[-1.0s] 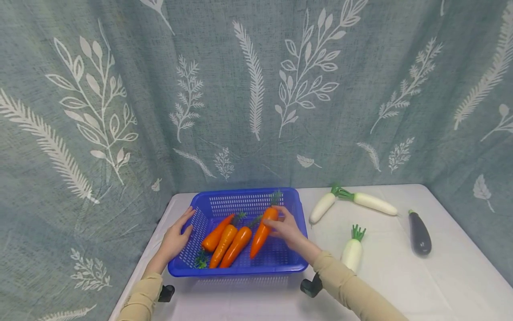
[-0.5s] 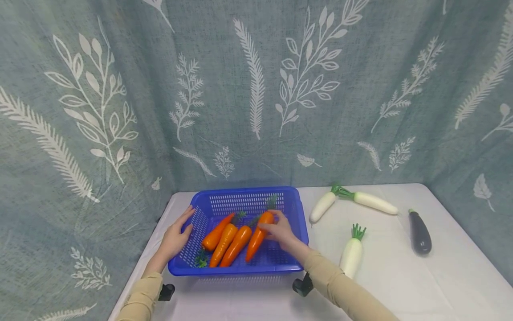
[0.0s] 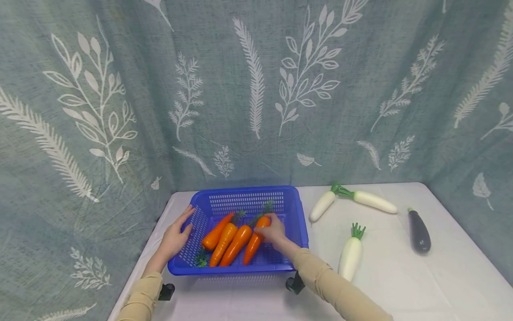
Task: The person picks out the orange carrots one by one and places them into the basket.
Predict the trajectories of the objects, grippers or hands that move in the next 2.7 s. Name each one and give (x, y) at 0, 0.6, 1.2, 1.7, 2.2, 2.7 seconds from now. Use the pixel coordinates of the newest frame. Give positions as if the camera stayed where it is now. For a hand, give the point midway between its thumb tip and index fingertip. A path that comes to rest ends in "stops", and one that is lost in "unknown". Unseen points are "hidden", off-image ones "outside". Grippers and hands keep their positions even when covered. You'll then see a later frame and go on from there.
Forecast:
right hand: (249, 221) (249, 227) (248, 229) (249, 228) (251, 226) (262, 217)

